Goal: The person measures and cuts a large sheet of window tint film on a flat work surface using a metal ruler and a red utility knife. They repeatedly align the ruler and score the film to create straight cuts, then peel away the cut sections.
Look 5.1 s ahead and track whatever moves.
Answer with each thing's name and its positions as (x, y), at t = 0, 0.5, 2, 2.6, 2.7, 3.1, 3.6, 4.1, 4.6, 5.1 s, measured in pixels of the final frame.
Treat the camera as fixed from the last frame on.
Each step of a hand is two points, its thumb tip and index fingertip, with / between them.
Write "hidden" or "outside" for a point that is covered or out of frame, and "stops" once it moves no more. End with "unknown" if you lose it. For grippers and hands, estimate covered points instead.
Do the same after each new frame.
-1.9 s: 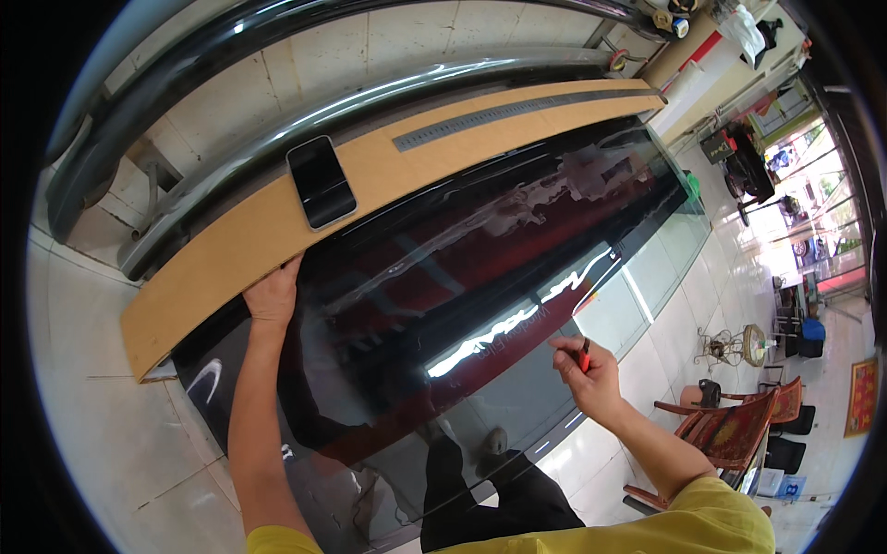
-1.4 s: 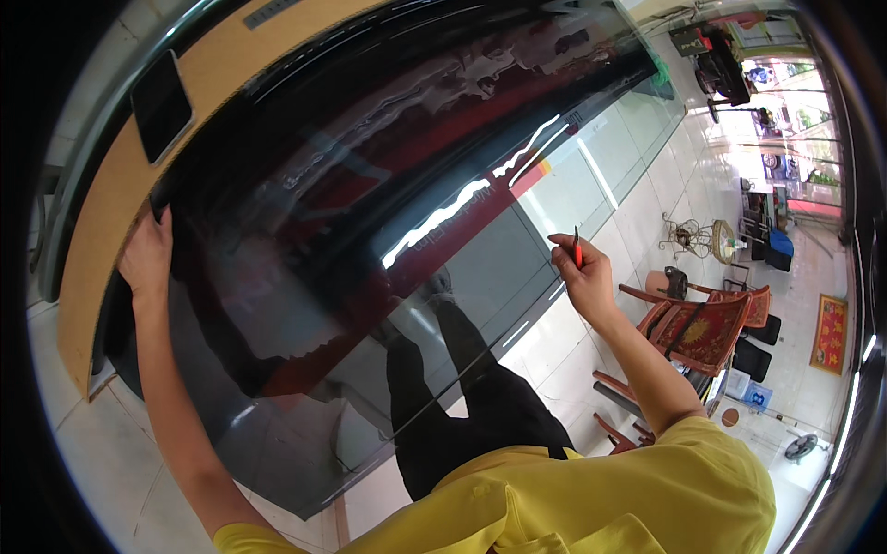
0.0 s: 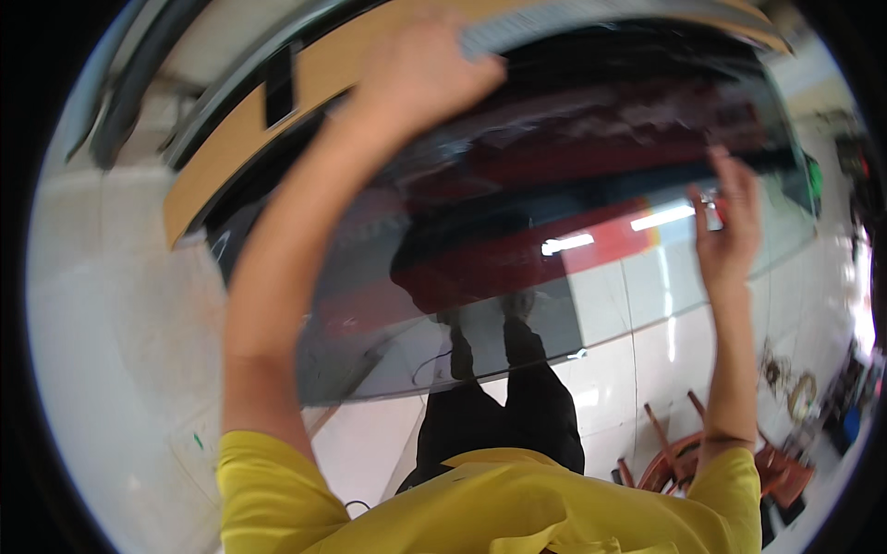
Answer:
long steel ruler: (596, 11) (463, 367) (424, 333) (412, 346) (425, 341) stops
red utility knife: (712, 211) (665, 308) (573, 317) (447, 390) (418, 395) (391, 390) (392, 389) (395, 388) stops
left hand: (475, 62)/(442, 44) (353, 395)/(334, 380) (309, 376)/(302, 366) (319, 381)/(313, 372) (347, 389)/(343, 381) (377, 398)/(374, 385) (376, 395)/(374, 382) (376, 395)/(381, 381) stops
right hand: (697, 194)/(708, 155) (686, 297)/(663, 278) (577, 325)/(560, 304) (437, 393)/(442, 385) (410, 402)/(416, 389) (392, 404)/(397, 387) (390, 401)/(395, 384) (393, 400)/(399, 384) stops

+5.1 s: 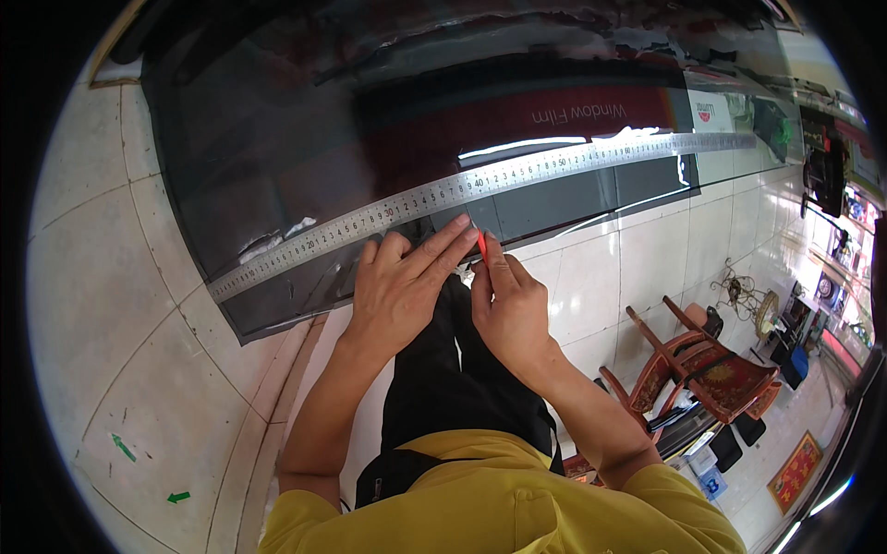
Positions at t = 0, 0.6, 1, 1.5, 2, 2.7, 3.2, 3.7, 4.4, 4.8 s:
long steel ruler: (516, 172) (516, 172) (516, 172) (504, 178) (522, 182) (444, 0) outside outside outside outside
red utility knife: (481, 242) (479, 242) (479, 247) (600, 176) (601, 166) outside outside outside outside outside
left hand: (432, 265)/(463, 233) (434, 260)/(470, 230) (433, 261)/(469, 234) (333, 259)/(326, 216) (309, 274)/(300, 242) (257, 67)/(254, 38) (248, 35)/(236, 6) (213, 61)/(186, 68) (219, 59)/(189, 68) (213, 67)/(186, 75)
right hand: (479, 268)/(488, 232) (479, 269)/(489, 234) (482, 286)/(492, 242) (601, 196)/(599, 169) (611, 174)/(606, 151) (632, 8)/outside outside outside outside outside

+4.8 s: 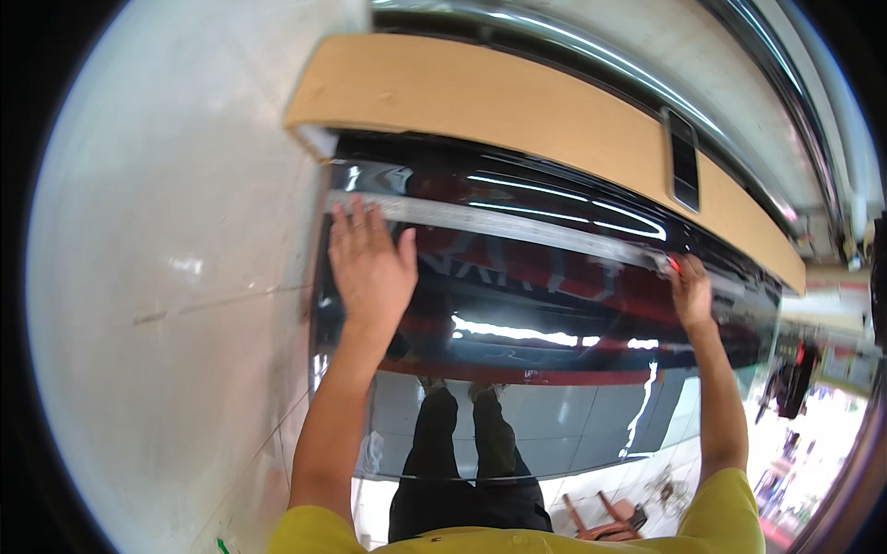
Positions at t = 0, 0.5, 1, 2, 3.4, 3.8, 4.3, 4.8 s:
long steel ruler: (554, 235) (613, 249) (613, 249) (613, 249) (633, 255) (668, 264) (687, 269) (685, 268)
red utility knife: (674, 265) (584, 276) (565, 277) (569, 279) (636, 315) (705, 313) (700, 305) (697, 301)
left hand: (403, 230)/(371, 205) (531, 273)/(543, 248) (544, 277)/(564, 259) (540, 279)/(576, 263) (538, 277)/(554, 252) (634, 300)/(648, 282) (683, 301)/(695, 286) (678, 299)/(691, 282)
right hand: (664, 268)/(669, 258) (580, 291)/(589, 273) (561, 297)/(570, 280) (566, 300)/(576, 281) (631, 329)/(640, 312) (701, 324)/(702, 315) (699, 315)/(701, 306) (696, 313)/(699, 302)

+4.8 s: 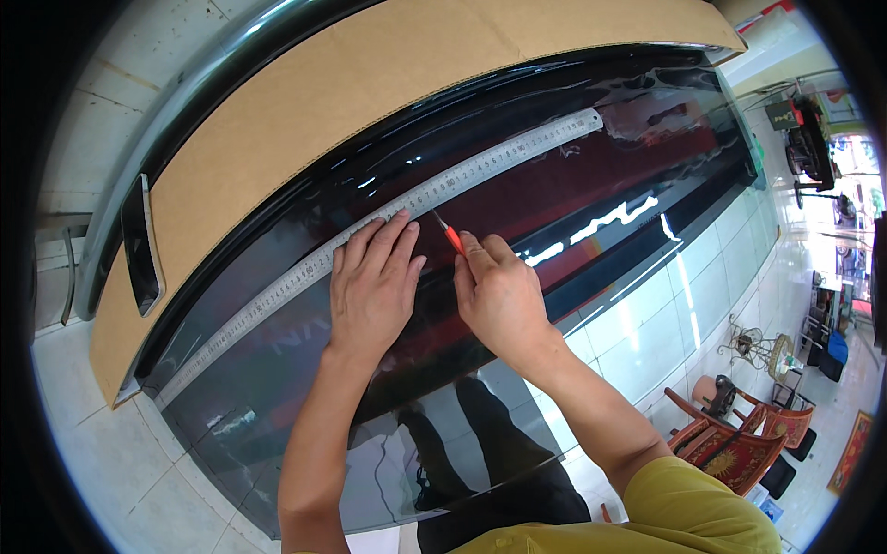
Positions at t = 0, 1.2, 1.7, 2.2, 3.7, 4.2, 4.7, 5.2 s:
long steel ruler: (371, 226) (371, 226) (345, 244) (276, 296) (324, 496) (327, 481) (339, 489) (337, 473)
red utility knife: (453, 238) (449, 248) (430, 237) (382, 207) (415, 552) (406, 540) (399, 519) (401, 512)
left hand: (415, 264)/(411, 226) (411, 262)/(429, 223) (243, 339)/(231, 308) (210, 363)/(199, 340) (285, 470)/(278, 455) (255, 414)/(252, 393) (250, 400)/(250, 385) (253, 393)/(254, 378)
right hand: (461, 260)/(462, 235) (462, 290)/(461, 249) (447, 256)/(438, 234) (405, 230)/(378, 204) (395, 546)/(408, 549) (387, 531)/(398, 536) (380, 521)/(379, 520) (382, 512)/(381, 512)

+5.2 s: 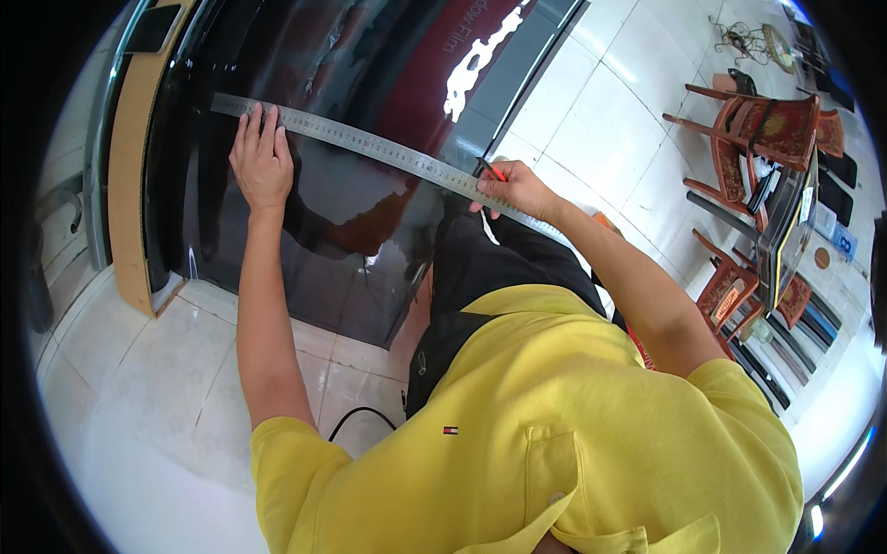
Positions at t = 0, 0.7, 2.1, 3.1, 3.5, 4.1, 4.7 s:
long steel ruler: (402, 158) (404, 157) (380, 142) (405, 154) stops

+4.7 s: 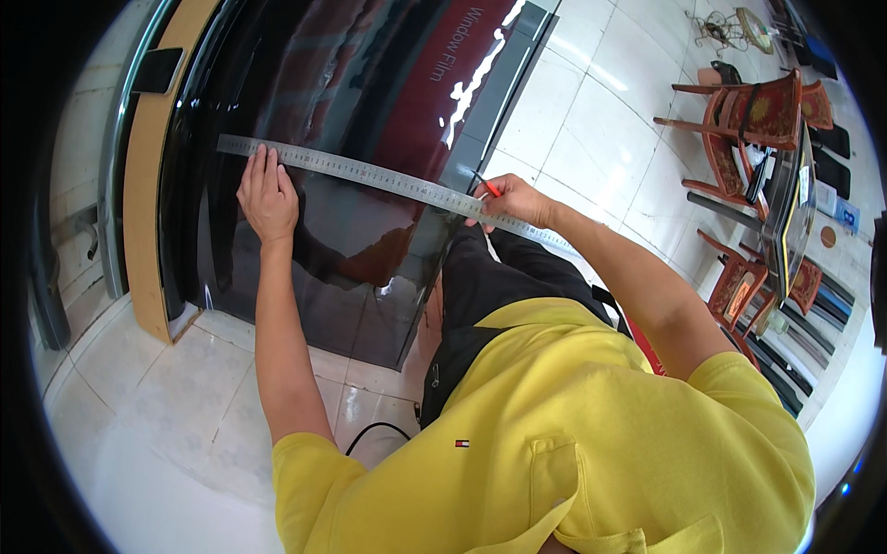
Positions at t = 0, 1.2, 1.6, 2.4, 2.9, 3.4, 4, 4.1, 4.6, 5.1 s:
long steel ruler: (402, 184) (402, 184) (402, 185) (398, 184) (398, 183) (398, 183) (392, 180) (392, 180) (374, 172) (376, 164)
red utility knife: (491, 187) (489, 188) (491, 189) (489, 190) (491, 188) (491, 187) (489, 183) (491, 183) (503, 183) (515, 181)
right hand: (485, 210)/(471, 209) (484, 211)/(470, 212) (480, 211)/(471, 212) (478, 213)/(472, 212) (480, 211)/(471, 214) (481, 212)/(472, 211) (470, 204)/(475, 214) (471, 204)/(476, 213) (483, 203)/(488, 209) (491, 200)/(494, 204)

